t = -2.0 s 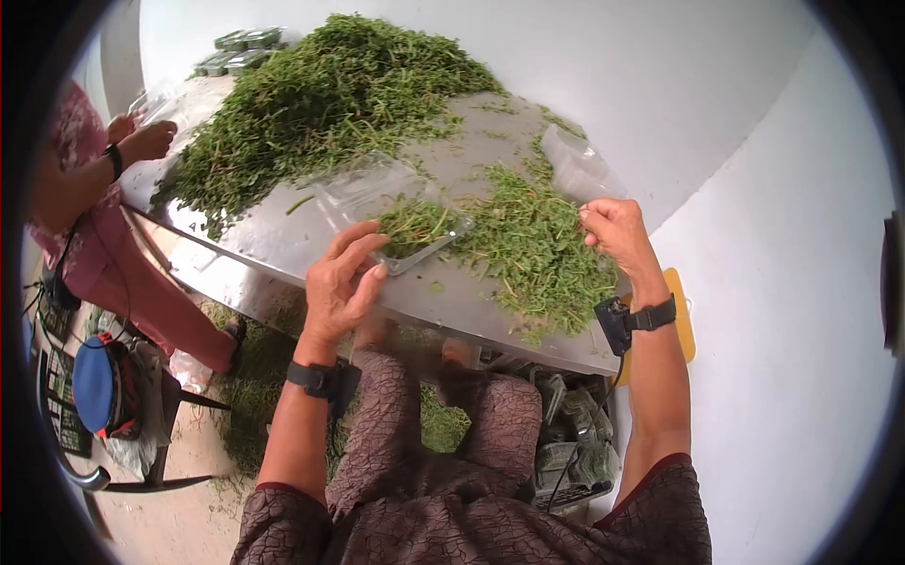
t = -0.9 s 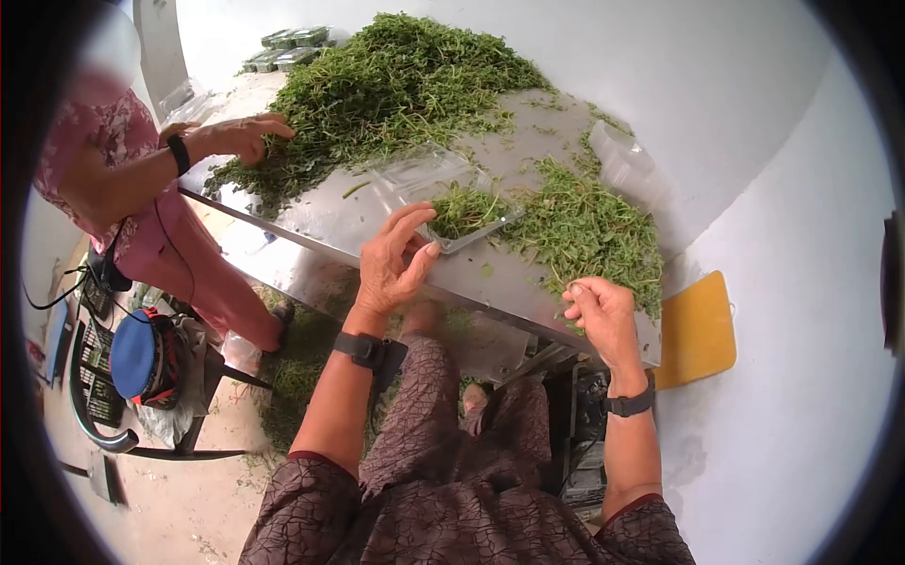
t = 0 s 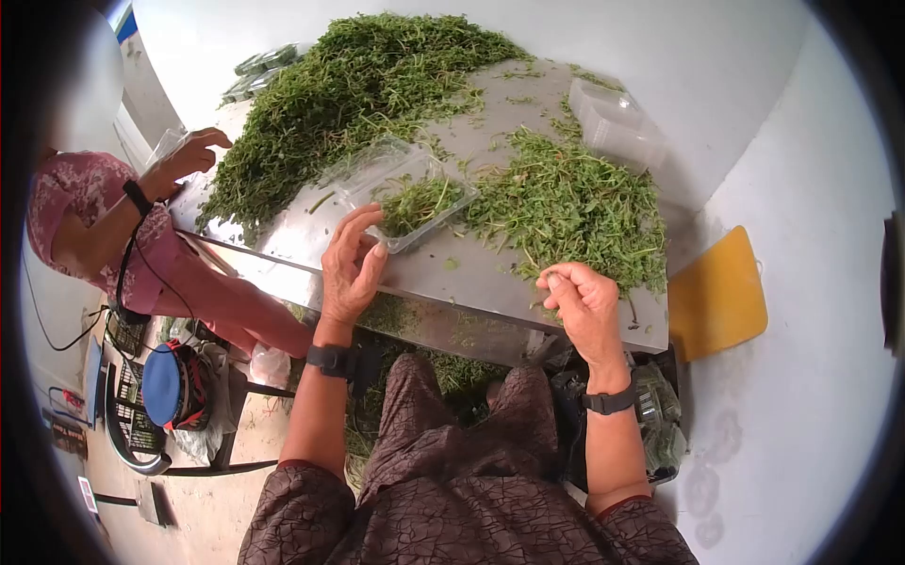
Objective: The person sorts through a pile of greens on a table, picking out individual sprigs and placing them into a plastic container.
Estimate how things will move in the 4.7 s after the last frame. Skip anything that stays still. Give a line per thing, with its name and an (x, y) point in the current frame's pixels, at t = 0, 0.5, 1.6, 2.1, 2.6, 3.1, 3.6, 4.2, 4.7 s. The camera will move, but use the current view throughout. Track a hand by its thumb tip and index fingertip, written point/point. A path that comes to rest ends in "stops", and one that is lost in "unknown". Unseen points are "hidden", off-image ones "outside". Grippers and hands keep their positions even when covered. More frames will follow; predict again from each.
thin green sprig: hidden hidden hidden hidden hidden (611, 133) (576, 128) (474, 164) (441, 173)
left hand: (383, 244)/(378, 215) (384, 249)/(378, 218) (380, 250)/(384, 215) (383, 239)/(384, 214) (386, 233)/(382, 211) (387, 231)/(379, 210) (398, 227)/(405, 202) (458, 181)/(481, 180) (441, 193)/(443, 216)
right hand: (552, 278)/(543, 277) (556, 289)/(546, 287) (570, 287)/(562, 294) (555, 268)/(547, 274) (613, 157)/(615, 148) (614, 129)/(607, 127) (595, 129)/(581, 127) (501, 164)/(480, 140) (470, 171)/(453, 154)

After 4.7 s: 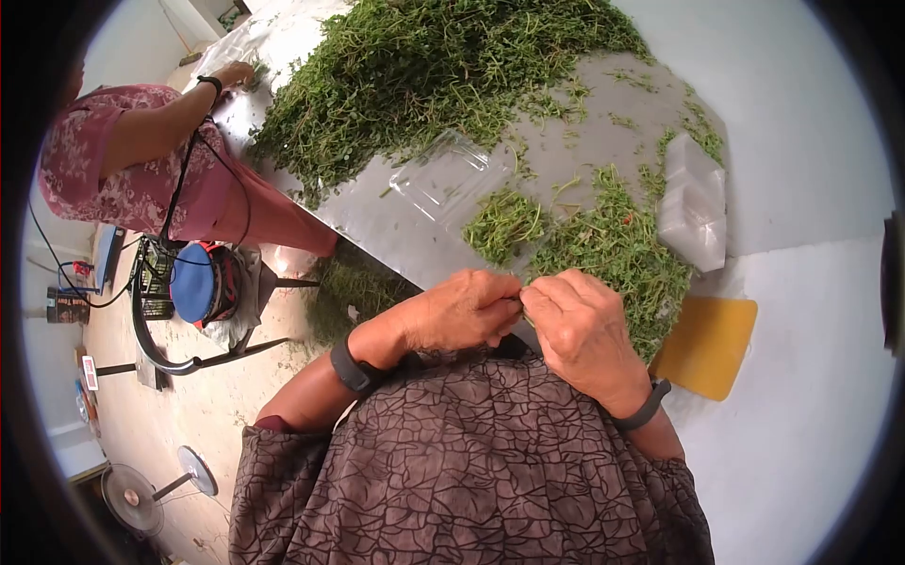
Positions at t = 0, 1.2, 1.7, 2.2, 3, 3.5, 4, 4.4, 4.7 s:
thin green sprig: (522, 294) (518, 178) hidden hidden hidden hidden hidden hidden hidden
green sprig with pale stem: hidden hidden hidden hidden hidden (680, 254) (594, 282) (610, 345) (611, 265)
left hand: (515, 314)/(510, 321) (503, 180)/(516, 179) (474, 250)/(494, 212) (524, 282)/(541, 248) (521, 263)/(532, 228) (494, 267)/(520, 230) (567, 301)/(582, 281) (552, 239)/(554, 241) (556, 227)/(571, 243)
right hand: (544, 312)/(537, 297) (530, 181)/(529, 189) (602, 267)/(596, 265) (614, 299)/(609, 294) (647, 277)/(655, 279) (676, 257)/(671, 268) (599, 280)/(601, 286) (612, 340)/(616, 332) (609, 274)/(613, 268)

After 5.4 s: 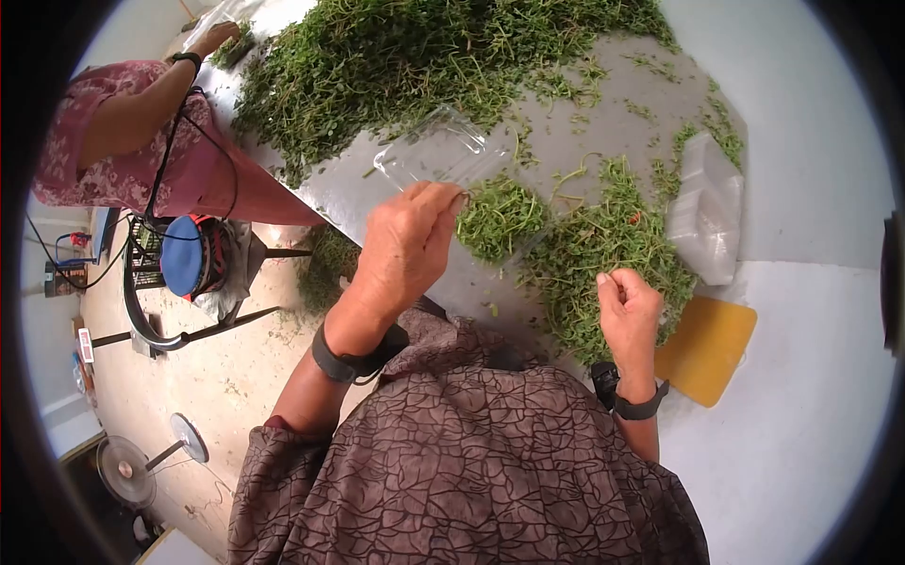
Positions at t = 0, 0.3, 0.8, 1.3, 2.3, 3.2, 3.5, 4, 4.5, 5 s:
green sprig with pale stem: (608, 277) (540, 287) (527, 300) hidden hidden hidden hidden hidden hidden hidden
left hand: (449, 204)/(456, 193) (518, 291)/(533, 276) (477, 317)/(488, 309) (468, 199)/(476, 166) (455, 293)/(457, 273) (440, 283)/(451, 268) (442, 284)/(453, 267) (438, 283)/(454, 266) (433, 284)/(454, 266) (433, 276)/(453, 264)
right hand: (601, 281)/(606, 289) (554, 305)/(573, 245) (557, 312)/(549, 303) (564, 225)/(568, 203) (644, 260)/(644, 265) (645, 254)/(651, 257) (608, 246)/(605, 227) (601, 238)/(598, 235) (627, 364)/(629, 359) (550, 438)/(550, 439)

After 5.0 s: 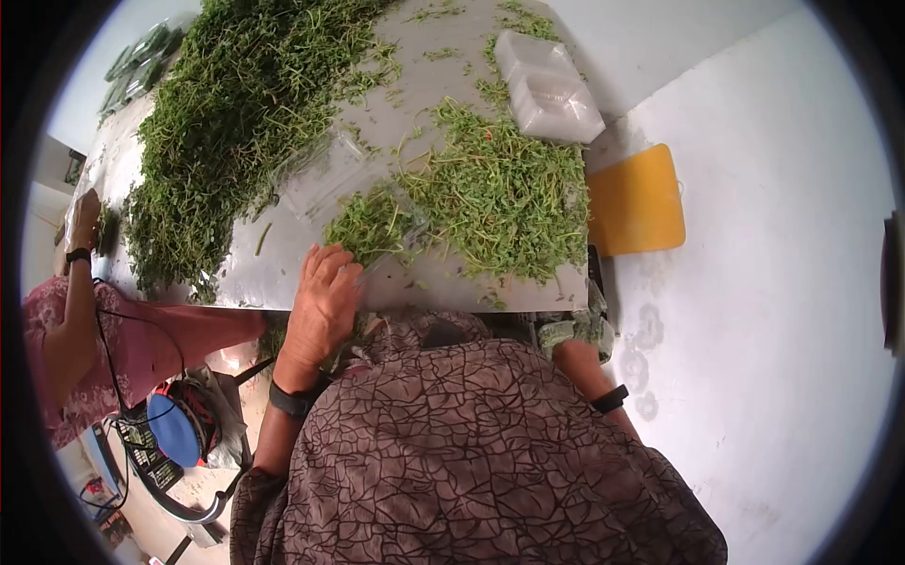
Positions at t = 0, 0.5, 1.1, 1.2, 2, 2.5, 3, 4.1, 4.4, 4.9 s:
long leafy green sprig: hidden hidden (556, 159) (557, 159) (435, 259) (414, 287) (355, 221) (386, 280) (373, 257) (328, 201)
left hand: (352, 292)/(358, 270) (350, 291)/(358, 267) (352, 289)/(358, 268) (351, 289)/(357, 266) (404, 276)/(417, 237) (389, 302)/(396, 283) (344, 249)/(352, 225) (381, 296)/(380, 299) (363, 264)/(362, 270) (323, 214)/(329, 199)
right hand: (557, 359)/(558, 360) (584, 224)/(592, 225) (563, 181)/(567, 184) (562, 178)/(562, 182) (446, 263)/(452, 259) (431, 279)/(429, 271) (390, 190)/(382, 202) (408, 285)/(403, 283) (391, 257)/(376, 247) (393, 190)/(384, 184)

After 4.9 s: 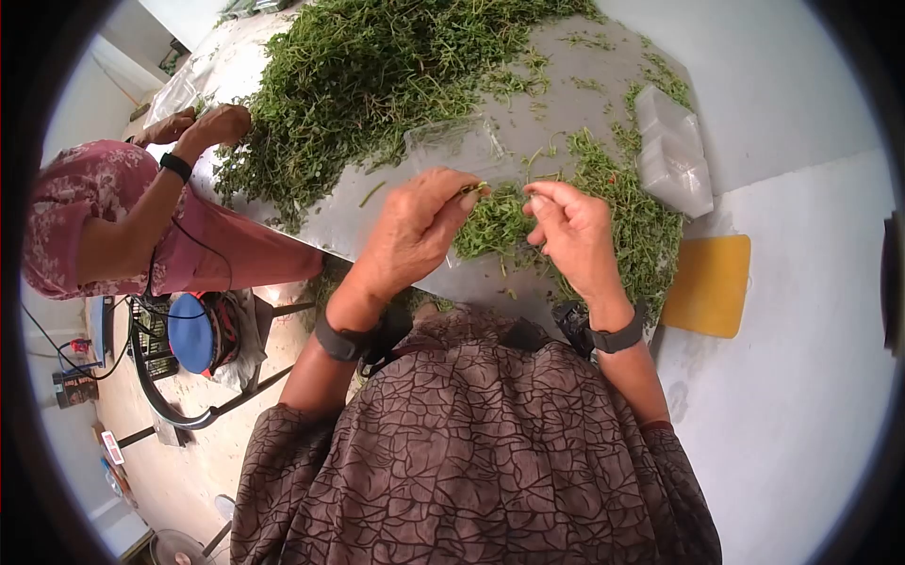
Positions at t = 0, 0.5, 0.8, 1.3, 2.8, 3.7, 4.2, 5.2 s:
left hand: (469, 198)/(476, 187) (463, 238)/(481, 204) (467, 257)/(475, 227) (468, 267)/(485, 246) unknown
right hand: (536, 202)/(527, 193) (533, 235)/(533, 211) (522, 252)/(528, 244) (638, 261)/(650, 249) (630, 253)/(633, 256) (602, 251)/(608, 249) (613, 265)/(617, 268) (607, 357)/(617, 346)

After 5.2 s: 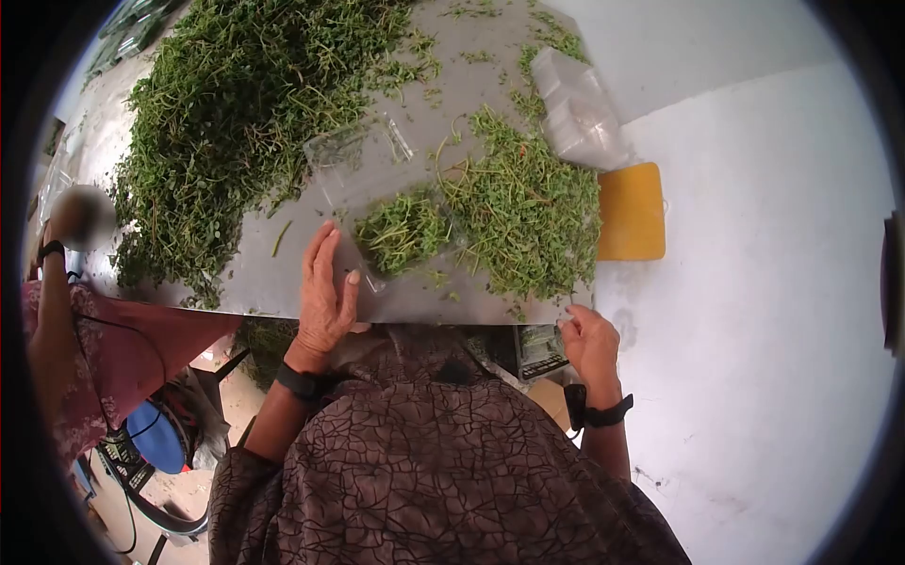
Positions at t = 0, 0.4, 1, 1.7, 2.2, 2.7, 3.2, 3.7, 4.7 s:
left hand: (354, 272)/(337, 230) (341, 267)/(320, 228) (336, 262)/(325, 230) (343, 263)/(338, 234) (345, 262)/(340, 239) (345, 262)/(341, 241) (347, 266)/(344, 244) (345, 268)/(342, 243) (425, 267)/(415, 228)
right hand: (561, 326)/(567, 313) (525, 195)/(545, 172) (563, 183)/(564, 182) (531, 173)/(552, 184) (576, 192)/(588, 206) (543, 213)/(558, 198) (556, 201)/(557, 195) (459, 228)/(453, 203) (574, 247)/(577, 233)

